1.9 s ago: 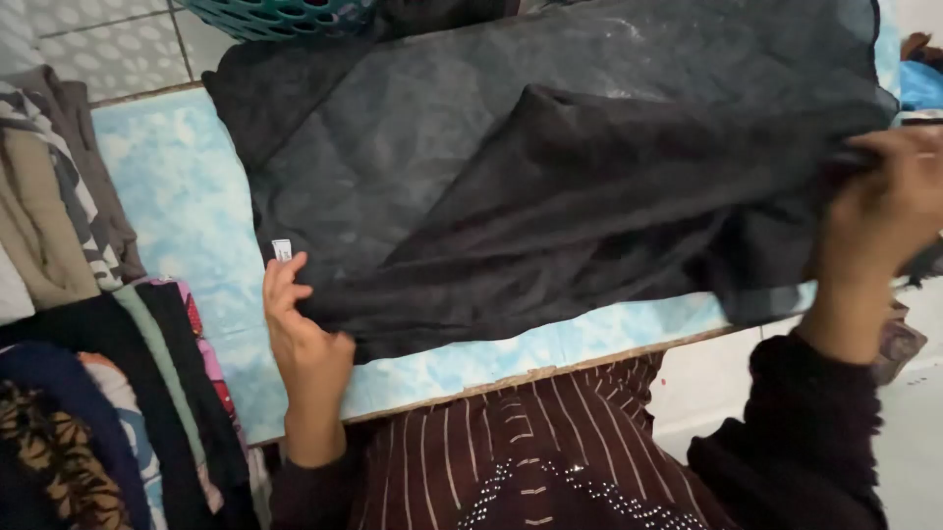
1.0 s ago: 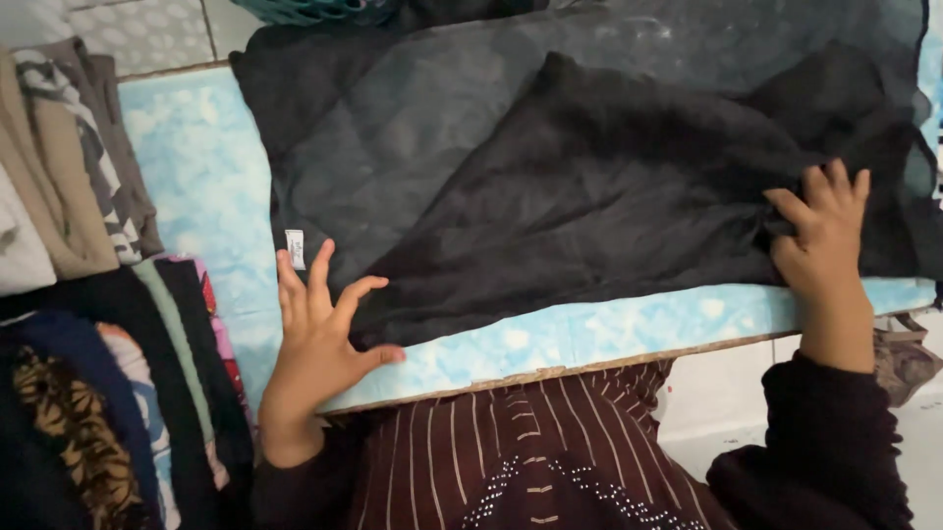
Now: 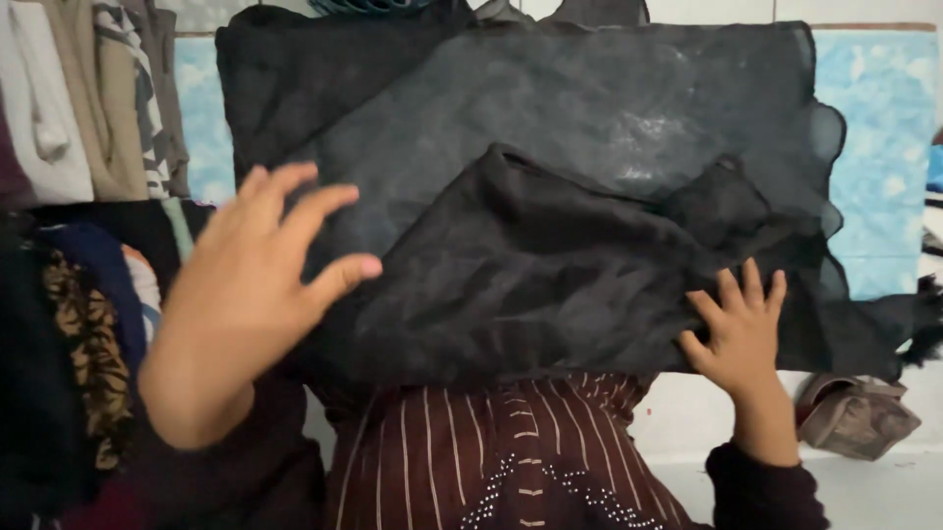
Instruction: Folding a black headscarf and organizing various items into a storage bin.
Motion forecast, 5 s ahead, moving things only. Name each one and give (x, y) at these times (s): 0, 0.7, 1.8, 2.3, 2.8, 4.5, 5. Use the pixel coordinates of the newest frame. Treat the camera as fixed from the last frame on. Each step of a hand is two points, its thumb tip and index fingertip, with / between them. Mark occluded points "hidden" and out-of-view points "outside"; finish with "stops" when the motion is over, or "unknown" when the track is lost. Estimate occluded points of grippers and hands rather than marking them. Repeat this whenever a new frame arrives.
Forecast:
black headscarf: (530, 206) (528, 194) (527, 196) (527, 194) (542, 195) (504, 196) (501, 241)
left hand: (377, 266)/(344, 190) (399, 5)/outside (484, 296)/(492, 289) (387, 301)/(426, 282) (321, 286)/(358, 243) (210, 122)/(228, 98) (293, 299)/(294, 273)
right hand: (683, 332)/(692, 293) (675, 334)/(683, 295) (547, 230)/(497, 180) unknown

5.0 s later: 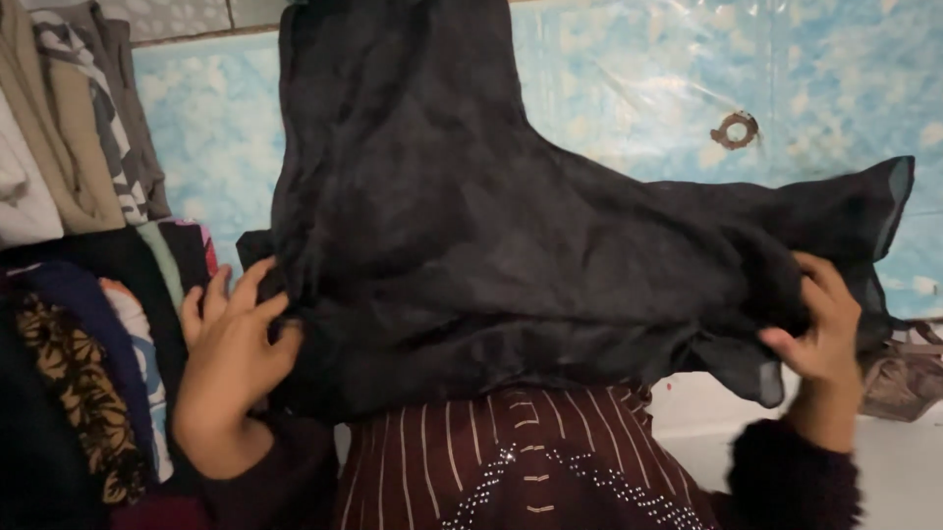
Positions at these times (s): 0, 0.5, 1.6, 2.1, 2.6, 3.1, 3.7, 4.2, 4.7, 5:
black headscarf: (494, 236) (534, 220) (553, 158) (546, 164) (520, 174) (514, 171) (503, 164) (502, 165) (520, 159) (531, 164)
left hand: (294, 322)/(293, 296) (416, 301)/(391, 275) (348, 269)/(339, 247) (339, 247)/(324, 229) (323, 250)/(318, 227) (323, 272)/(324, 239) (360, 290)/(325, 255) (387, 196)/(371, 182) (474, 288)/(457, 233) (474, 284)/(478, 246)
right hand: (762, 321)/(788, 269) (788, 270)/(801, 238) unknown

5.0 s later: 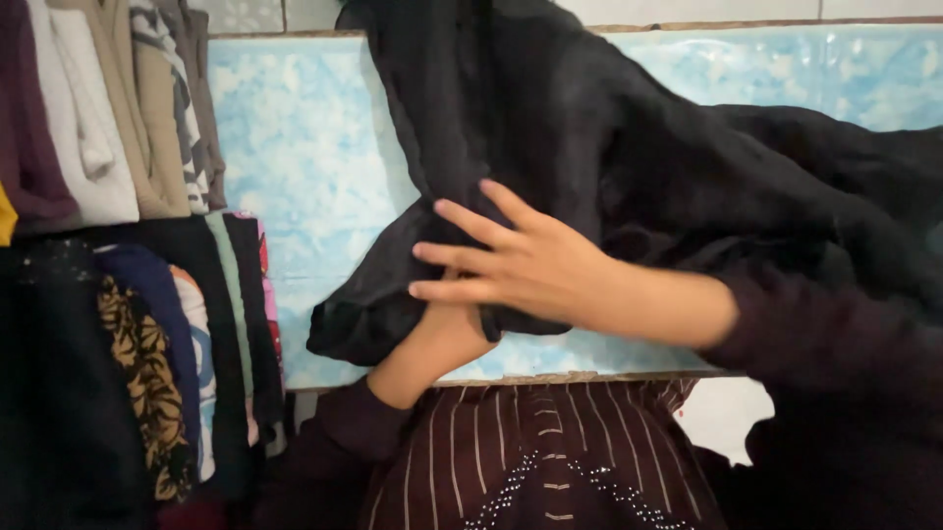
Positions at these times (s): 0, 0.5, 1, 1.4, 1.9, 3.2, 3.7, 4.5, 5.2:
black headscarf: (589, 191) (632, 228) (661, 265) (649, 260) (642, 258) (602, 223) (591, 214) (507, 223) (454, 201)
left hand: (516, 301)/(523, 265) (488, 322)/(510, 268) (467, 304)/(496, 273) (464, 274)/(448, 276) (399, 300)/(402, 262) (596, 290)/(622, 210) (634, 303)/(648, 187) (617, 257)/(619, 222) (586, 354)/(620, 304)

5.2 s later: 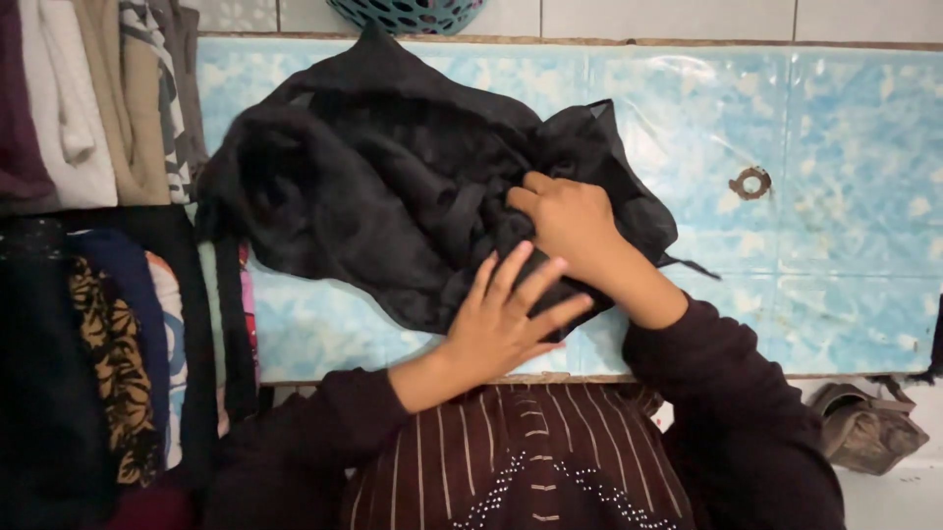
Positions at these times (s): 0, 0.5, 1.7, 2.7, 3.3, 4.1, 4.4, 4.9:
black headscarf: (435, 191) (446, 179) (437, 191) (461, 206) (489, 176) (493, 174) (508, 179) (511, 175)
left hand: (557, 349)/(591, 300) (538, 303)/(498, 261) (474, 297)/(403, 270) (495, 220)/(516, 207) (404, 241)/(423, 214) (512, 272)/(494, 232) (509, 272)/(484, 224) (512, 296)/(491, 243)
right hand: (529, 223)/(518, 206) (604, 338)/(705, 235) (543, 252)/(538, 240) (528, 301)/(497, 266) (543, 236)/(543, 214) (565, 196)/(582, 145) (623, 275)/(691, 226) (549, 286)/(555, 190)

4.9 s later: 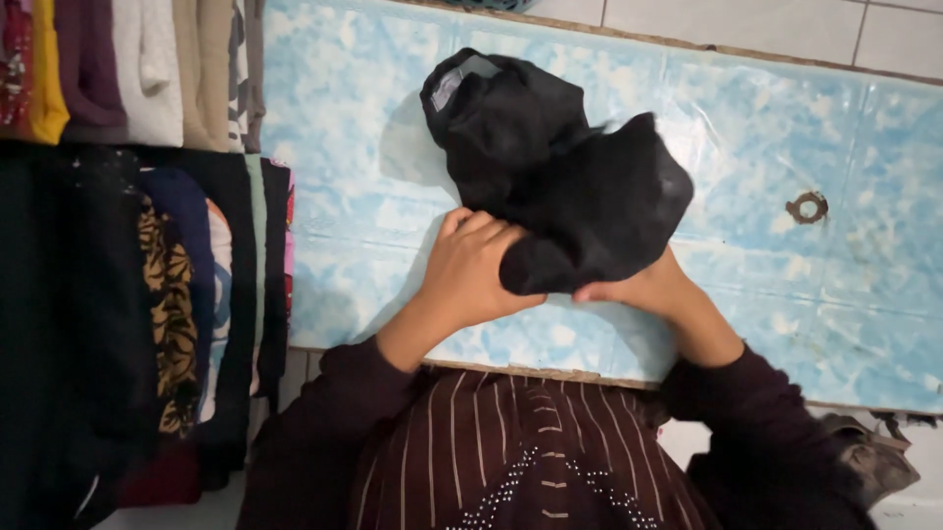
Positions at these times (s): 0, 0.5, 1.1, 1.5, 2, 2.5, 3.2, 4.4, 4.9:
black headscarf: (557, 177) (549, 186) (540, 206) (546, 225) (524, 225) (545, 252) (541, 288) (587, 273) (617, 248)
left hand: (540, 298)/(526, 243) (534, 297)/(525, 235) (528, 254)/(519, 183) (533, 258)/(497, 150) (470, 269)/(445, 214) (511, 371)/(530, 286) (482, 346)/(461, 210) (553, 287)/(588, 261) (568, 266)/(582, 230)
right hand: (580, 294)/(597, 198) (592, 234)/(577, 207) (606, 213)/(660, 169) (528, 307)/(543, 217) (537, 309)/(525, 259) (560, 304)/(565, 268) (562, 342)/(554, 297) (589, 298)/(580, 269) (566, 315)/(598, 262)

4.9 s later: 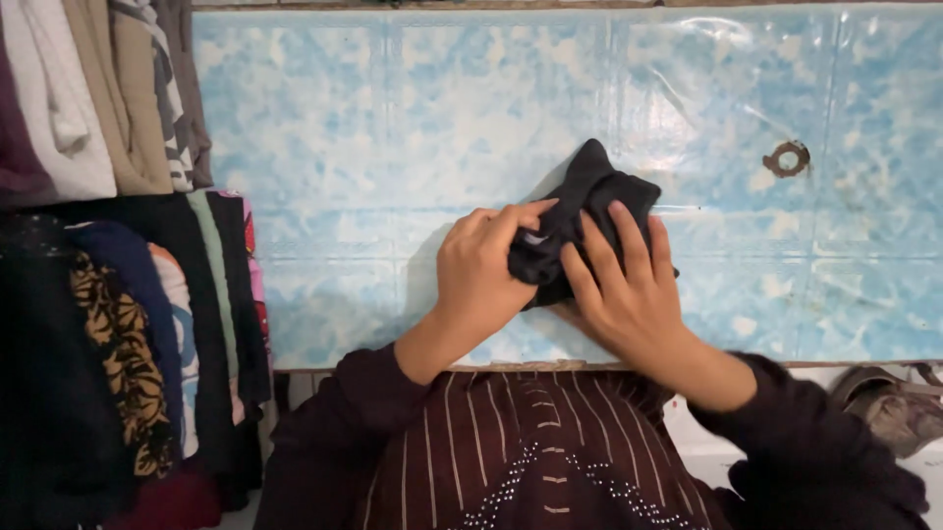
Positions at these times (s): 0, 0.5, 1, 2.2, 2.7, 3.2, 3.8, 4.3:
black headscarf: (586, 228) (552, 226) (544, 255) (569, 262) (569, 260) (651, 284) (565, 216) (574, 214)
left hand: (539, 254)/(545, 216) (517, 207)/(503, 193) (538, 232)/(522, 230) (557, 289)/(577, 245) (538, 307)/(575, 258) (607, 307)/(639, 276) (551, 220)/(560, 178) (565, 220)/(567, 174)
right hand: (548, 303)/(567, 246) (552, 286)/(523, 234) (549, 336)/(550, 272) (574, 305)/(573, 222) (591, 277)/(582, 242) (662, 345)/(697, 253) (856, 321)/(873, 312) (913, 376)/(923, 394)

